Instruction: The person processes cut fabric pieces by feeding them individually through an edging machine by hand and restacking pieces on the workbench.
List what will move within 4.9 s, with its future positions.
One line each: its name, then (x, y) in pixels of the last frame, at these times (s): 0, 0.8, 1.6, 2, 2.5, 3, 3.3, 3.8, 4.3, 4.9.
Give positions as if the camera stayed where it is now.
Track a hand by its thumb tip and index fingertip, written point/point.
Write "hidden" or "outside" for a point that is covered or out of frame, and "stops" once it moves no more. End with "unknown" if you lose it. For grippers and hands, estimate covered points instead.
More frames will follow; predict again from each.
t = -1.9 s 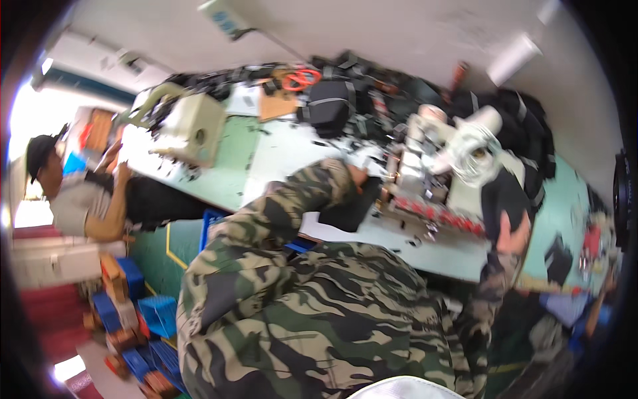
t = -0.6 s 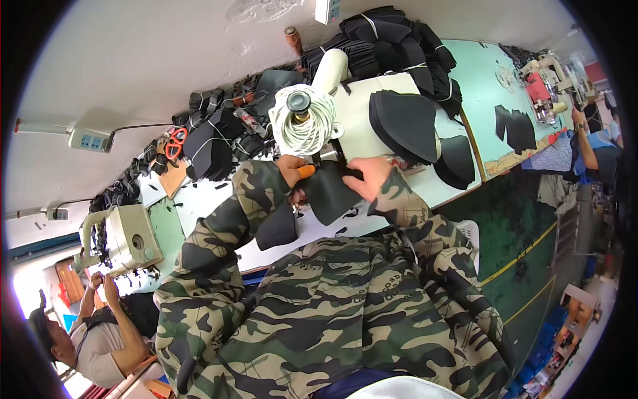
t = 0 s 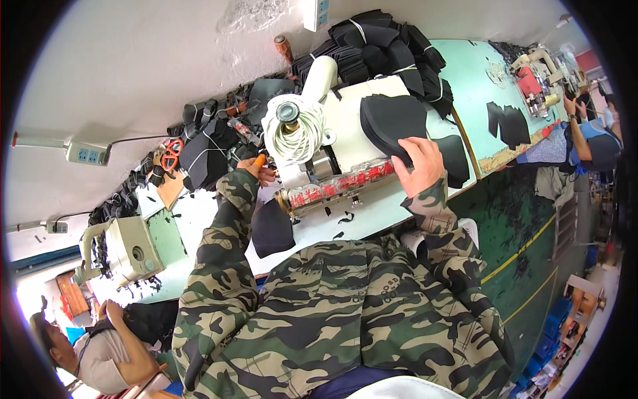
black fabric piece: (271, 228) (279, 228) (285, 218) (320, 197) (409, 125) (391, 125) (391, 125) (391, 125) (391, 125) hidden
black fabric piece: hidden hidden hidden (281, 230) (281, 230) (275, 231) (290, 231) (283, 218) (325, 198) (393, 125)
left hand: (264, 158)/(266, 162) (269, 211)/(259, 203) (294, 187)/(293, 192) (306, 174)/(305, 182) (271, 187)/(260, 183) (271, 216)/(266, 211) (297, 213)/(303, 213) (291, 188)/(292, 190) (306, 173)/(307, 183) (274, 212)/(265, 204)
right hand: (399, 158)/(404, 142) (341, 193)/(343, 183) (328, 185)/(330, 178) (331, 178)/(335, 165) (426, 138)/(424, 126) (333, 205)/(331, 195) (318, 210)/(326, 213) (331, 180)/(333, 173) (343, 185)/(347, 177) (369, 174)/(371, 162)

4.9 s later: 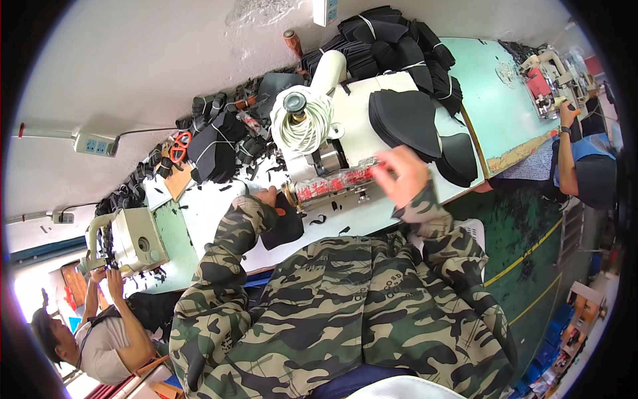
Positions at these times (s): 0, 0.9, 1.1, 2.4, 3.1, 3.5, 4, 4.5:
black fabric piece: (283, 224) (301, 239) (313, 219) (314, 201) (393, 138) (408, 120) stops
black fabric piece: hidden hidden hidden hidden (279, 217) (284, 218) (307, 226) (300, 209)
left hand: (280, 205)/(272, 197) (308, 223)/(314, 222) (315, 198)/(322, 198) (316, 174)/(315, 177) (277, 159)/(270, 160) (283, 210)/(272, 201) (306, 212)/(313, 208) (301, 183)/(303, 187)
right hand: (377, 169)/(379, 157) (360, 167)/(363, 163) (330, 199)/(332, 197) (346, 174)/(346, 160) (423, 146)/(422, 137) (370, 180)/(371, 169) (327, 208)/(334, 211) (342, 174)/(343, 173)

